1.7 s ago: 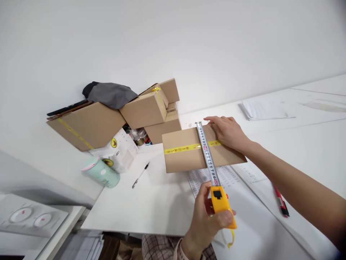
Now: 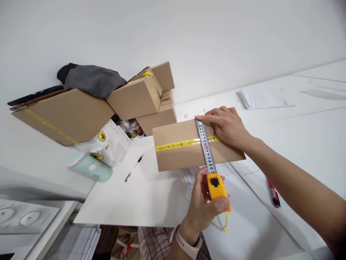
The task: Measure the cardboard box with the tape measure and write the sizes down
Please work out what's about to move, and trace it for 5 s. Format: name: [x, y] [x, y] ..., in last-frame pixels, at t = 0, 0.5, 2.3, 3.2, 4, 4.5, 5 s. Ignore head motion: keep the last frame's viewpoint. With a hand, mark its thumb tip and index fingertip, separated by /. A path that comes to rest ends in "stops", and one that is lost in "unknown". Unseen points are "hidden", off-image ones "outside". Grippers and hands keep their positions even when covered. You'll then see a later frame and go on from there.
yellow tape measure: [217, 189] [216, 192] [221, 233] [194, 196] [189, 196] stops
red and black pen: [273, 193] [273, 193] [273, 193] [276, 189] [233, 177] stops
left hand: [231, 201]/[211, 170] [230, 207]/[212, 172] outside/[219, 204] [196, 206]/[197, 186] [245, 229]/[226, 194] stops
right hand: [212, 119]/[194, 118] [215, 120]/[195, 120] [246, 180]/[239, 168] [265, 174]/[258, 171] [209, 179]/[216, 183] [209, 176]/[220, 182] [208, 177]/[219, 183]

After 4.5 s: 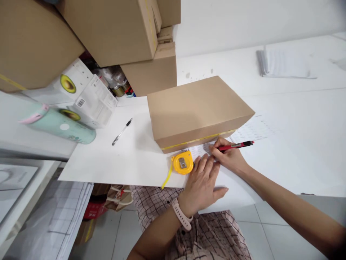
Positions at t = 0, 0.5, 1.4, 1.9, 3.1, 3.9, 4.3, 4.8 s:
yellow tape measure: [183, 162] [183, 162] [183, 162] [183, 162] [183, 162] [183, 162] [183, 162] [203, 185]
red and black pen: [233, 146] [232, 148] [231, 147] [231, 147] [233, 146] [261, 153] [253, 154] [259, 158]
left hand: [230, 190]/[218, 163] [230, 189]/[219, 162] [230, 189]/[218, 162] [230, 189]/[219, 163] [230, 190]/[218, 163] [229, 190]/[219, 163] [209, 183]/[217, 178] [211, 197]/[201, 170]
right hand: [207, 146]/[216, 151] [206, 146]/[215, 152] [207, 146]/[216, 152] [207, 146]/[216, 152] [209, 145]/[218, 151] [238, 141]/[239, 141] [265, 149]/[251, 136] [230, 176]/[217, 168]

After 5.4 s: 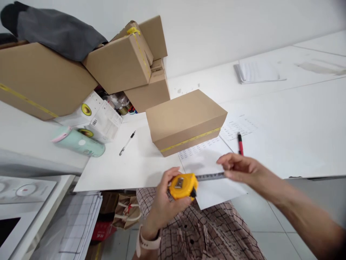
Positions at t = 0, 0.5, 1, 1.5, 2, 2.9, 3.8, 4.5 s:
cardboard box with yellow tape: [185, 123] [185, 123] [185, 123] [185, 123] [185, 123] [185, 123] [185, 123] [184, 110]
yellow tape measure: [183, 186] [129, 143] [136, 127] [134, 129] [134, 126] [204, 158] [162, 172] [139, 133]
left hand: [186, 195]/[178, 171] [122, 137]/[121, 134] [132, 118]/[131, 119] [129, 121]/[133, 123] [130, 116]/[134, 120] [202, 155]/[207, 149] [168, 172]/[157, 153] [140, 129]/[140, 122]
right hand: [223, 171]/[218, 166] [218, 86]/[224, 86] [204, 100]/[206, 99] [200, 99]/[205, 102] [200, 98]/[204, 102] [170, 93]/[178, 97] [215, 73]/[207, 88] [198, 75]/[199, 85]

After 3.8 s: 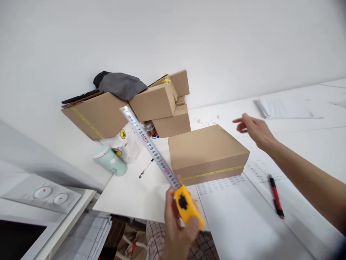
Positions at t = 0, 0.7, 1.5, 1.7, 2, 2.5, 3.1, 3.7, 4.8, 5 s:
cardboard box with yellow tape: [207, 155] [208, 143] [206, 142] [206, 142] [206, 143] [205, 144] [198, 152] [197, 145] stops
yellow tape measure: [187, 207] [168, 162] [228, 211] [230, 214] [233, 213] [223, 182] [226, 221] [231, 229] [208, 202] [198, 190]
red and black pen: [276, 196] [276, 196] [276, 196] [276, 196] [276, 196] [276, 196] [276, 196] [276, 196] [281, 178] [263, 181]
left hand: [196, 210]/[181, 184] [172, 159]/[169, 151] [239, 221]/[229, 197] [240, 224]/[230, 200] [243, 221]/[222, 191] [232, 184]/[214, 164] [238, 239]/[219, 201] [246, 258]/[230, 209] [218, 216]/[205, 185] [200, 197]/[196, 176]
right hand: [239, 114]/[231, 124] [222, 115]/[223, 122] [217, 120]/[201, 116] [215, 121]/[201, 118] [216, 121]/[202, 119] [215, 122]/[201, 119] [206, 145]/[208, 137] [263, 173]/[257, 170] [265, 181]/[259, 175] [240, 176]/[244, 182]

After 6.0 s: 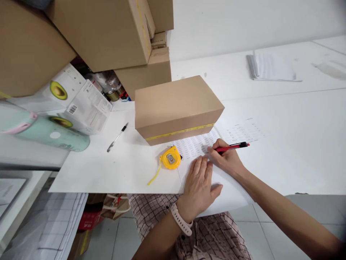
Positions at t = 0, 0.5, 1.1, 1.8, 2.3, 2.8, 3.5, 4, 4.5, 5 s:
yellow tape measure: [171, 158] [171, 158] [171, 158] [171, 158] [171, 158] [171, 158] [173, 157] [185, 170] [99, 112] [116, 110]
red and black pen: [229, 147] [227, 148] [228, 147] [229, 147] [230, 146] [229, 146] [239, 160] [337, 227] stops
left hand: [222, 186]/[212, 163] [223, 185]/[212, 163] [222, 185]/[212, 163] [222, 185]/[211, 163] [223, 186]/[211, 163] [222, 185]/[212, 163] [179, 163]/[171, 147] [191, 180]/[177, 147] [93, 104]/[98, 104] [109, 101]/[113, 102]
right hand: [207, 149]/[215, 153] [206, 149]/[214, 153] [206, 149]/[215, 153] [208, 148]/[216, 152] [209, 147]/[216, 152] [210, 145]/[218, 151] [237, 153]/[229, 145] [208, 158]/[198, 154] [225, 76]/[235, 77] [198, 88]/[203, 90]

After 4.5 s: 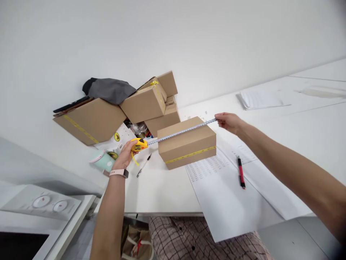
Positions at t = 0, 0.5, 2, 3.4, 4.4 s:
cardboard box with yellow tape: [187, 143] [187, 143] [187, 143] [187, 143] [182, 127]
yellow tape measure: [139, 145] [148, 143] [200, 162] [165, 174] [197, 168]
left hand: [139, 140]/[139, 140] [145, 138]/[146, 139] [199, 152]/[203, 156] [169, 171]/[164, 166] [203, 163]/[200, 159]
right hand: [212, 116]/[218, 116] [198, 124]/[202, 125] unknown

